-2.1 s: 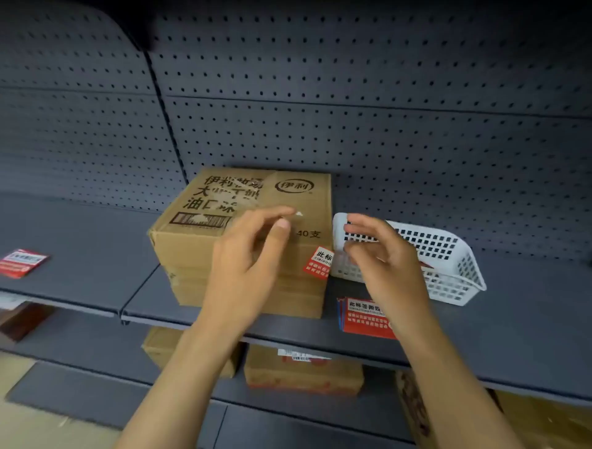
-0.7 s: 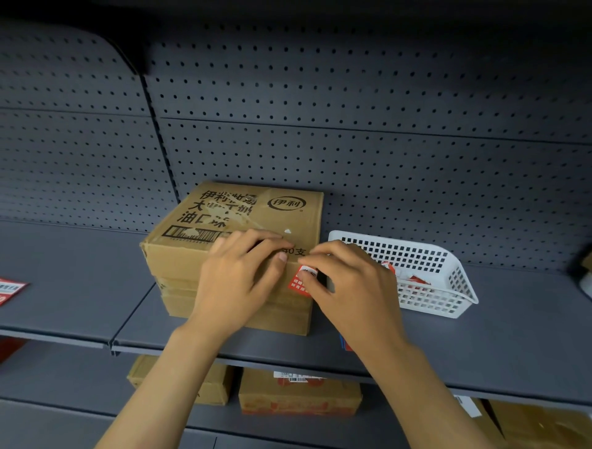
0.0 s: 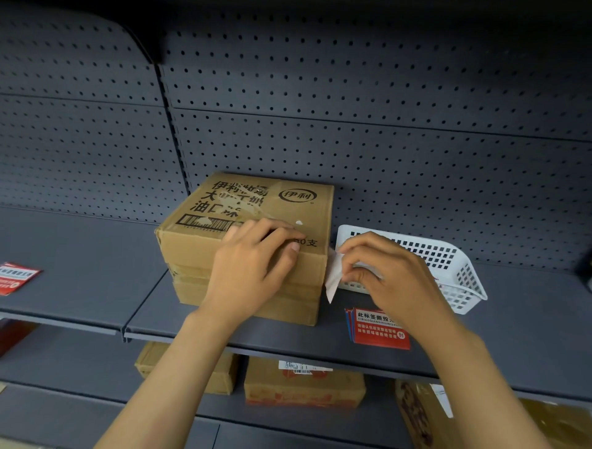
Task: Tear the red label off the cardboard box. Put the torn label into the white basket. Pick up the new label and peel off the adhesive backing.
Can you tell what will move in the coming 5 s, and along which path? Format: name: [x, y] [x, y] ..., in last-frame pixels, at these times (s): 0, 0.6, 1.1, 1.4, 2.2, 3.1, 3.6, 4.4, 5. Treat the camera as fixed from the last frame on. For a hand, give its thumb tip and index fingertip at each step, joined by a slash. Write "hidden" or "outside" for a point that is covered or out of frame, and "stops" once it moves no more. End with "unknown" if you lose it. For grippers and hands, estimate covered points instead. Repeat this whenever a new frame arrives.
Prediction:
old red and white label: [333, 275] [374, 245] [384, 217] [393, 223] [427, 235] [392, 265] stops
new red and white label: [381, 330] [381, 330] [381, 330] [381, 330] [381, 330] [381, 330] [390, 325] [397, 320] [437, 228]
left hand: [293, 241]/[299, 237] [370, 237]/[366, 215] [380, 210]/[361, 165] [394, 230]/[395, 171] [414, 215]/[422, 188] [405, 250]/[417, 236] [382, 323]/[385, 313] [377, 320]/[382, 300] [403, 222]/[407, 216]
right hand: [347, 266]/[350, 276] [386, 221]/[395, 221] [401, 224]/[414, 171] [396, 243]/[401, 204] [449, 224]/[446, 217] [441, 247]/[427, 236] [395, 319]/[385, 299] [406, 315]/[410, 307] [461, 208]/[464, 196]

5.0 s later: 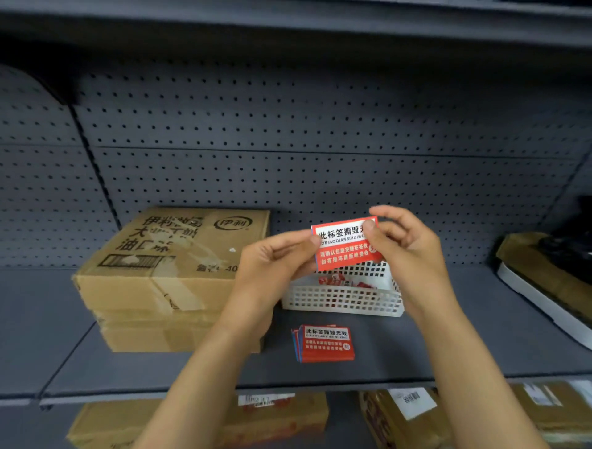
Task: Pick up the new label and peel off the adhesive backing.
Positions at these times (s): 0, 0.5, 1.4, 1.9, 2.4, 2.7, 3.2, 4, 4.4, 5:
new red and white label: [347, 243] [333, 219] [309, 214] [309, 218] [316, 222] [317, 227] [322, 247] [340, 229] [368, 229] [412, 223]
white backing paper with red edge: hidden hidden hidden hidden hidden hidden [311, 257] [324, 232] [322, 230] [350, 236]
left hand: [317, 241]/[322, 235] [306, 225]/[318, 216] [307, 221]/[315, 216] [307, 222]/[313, 222] [312, 226]/[319, 228] [313, 224]/[319, 229] [321, 234]/[322, 240] [307, 231]/[311, 240] [291, 220]/[292, 232] [315, 224]/[305, 240]
right hand: [366, 223]/[367, 213] [317, 226]/[317, 213] [319, 228]/[310, 215] [319, 226]/[309, 217] [325, 228]/[316, 222] [324, 228]/[319, 224] [329, 234]/[322, 234] [357, 223]/[347, 230] [398, 225]/[386, 230] [445, 220]/[431, 222]

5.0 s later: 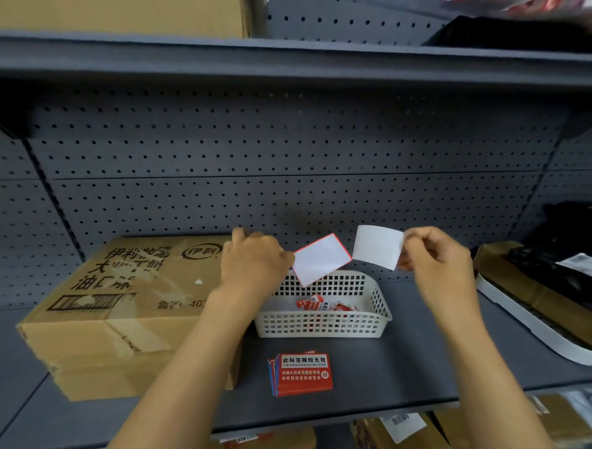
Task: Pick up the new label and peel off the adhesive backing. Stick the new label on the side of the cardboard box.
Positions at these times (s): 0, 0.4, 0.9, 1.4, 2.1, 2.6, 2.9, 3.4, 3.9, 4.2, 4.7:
new red and white label: [377, 246] [405, 233] [359, 234] [305, 249] [129, 298] [113, 370] [119, 371] [132, 371] [139, 362] [145, 357] [155, 349]
white backing paper with red edge: [321, 259] [300, 284] [299, 302] stops
left hand: [284, 250]/[275, 266] [293, 267]/[278, 268] [334, 230]/[334, 227] [321, 272]/[309, 239] [63, 311]/[54, 292] [62, 376]/[50, 362] [71, 382]/[56, 360] [96, 374]/[81, 354] [101, 368]/[91, 362] [110, 364]/[92, 361] [121, 355]/[100, 359]
right hand: [411, 241]/[397, 244] [429, 233]/[417, 233] [382, 226]/[370, 228] [316, 241]/[303, 247] [149, 300]/[159, 308] [124, 378]/[133, 377] [134, 371]/[141, 372] [145, 371]/[153, 371] [149, 364]/[161, 365] [150, 359]/[168, 360] [160, 350]/[178, 361]

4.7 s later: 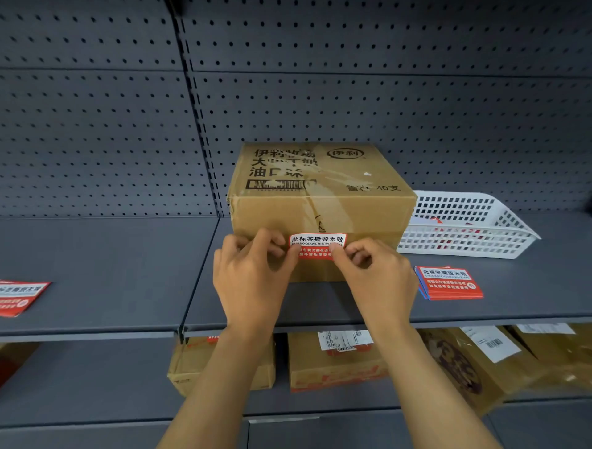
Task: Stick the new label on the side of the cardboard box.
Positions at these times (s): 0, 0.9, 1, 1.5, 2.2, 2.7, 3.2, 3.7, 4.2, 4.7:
left hand: [297, 246]/[280, 248] [302, 235]/[269, 198] [299, 234]/[269, 198] [306, 243]/[267, 198] [305, 250]/[267, 204] [285, 255]/[262, 208] [296, 257]/[264, 206] [297, 262]/[266, 206] [290, 261]/[264, 206] [253, 242]/[231, 193]
right hand: [333, 245]/[346, 257] [317, 233]/[340, 257] [324, 233]/[345, 255] [318, 240]/[338, 263] [308, 247]/[330, 272] [338, 249]/[357, 274] [318, 258]/[342, 283] [319, 262]/[341, 285] [330, 259]/[351, 282] [345, 257]/[361, 283]

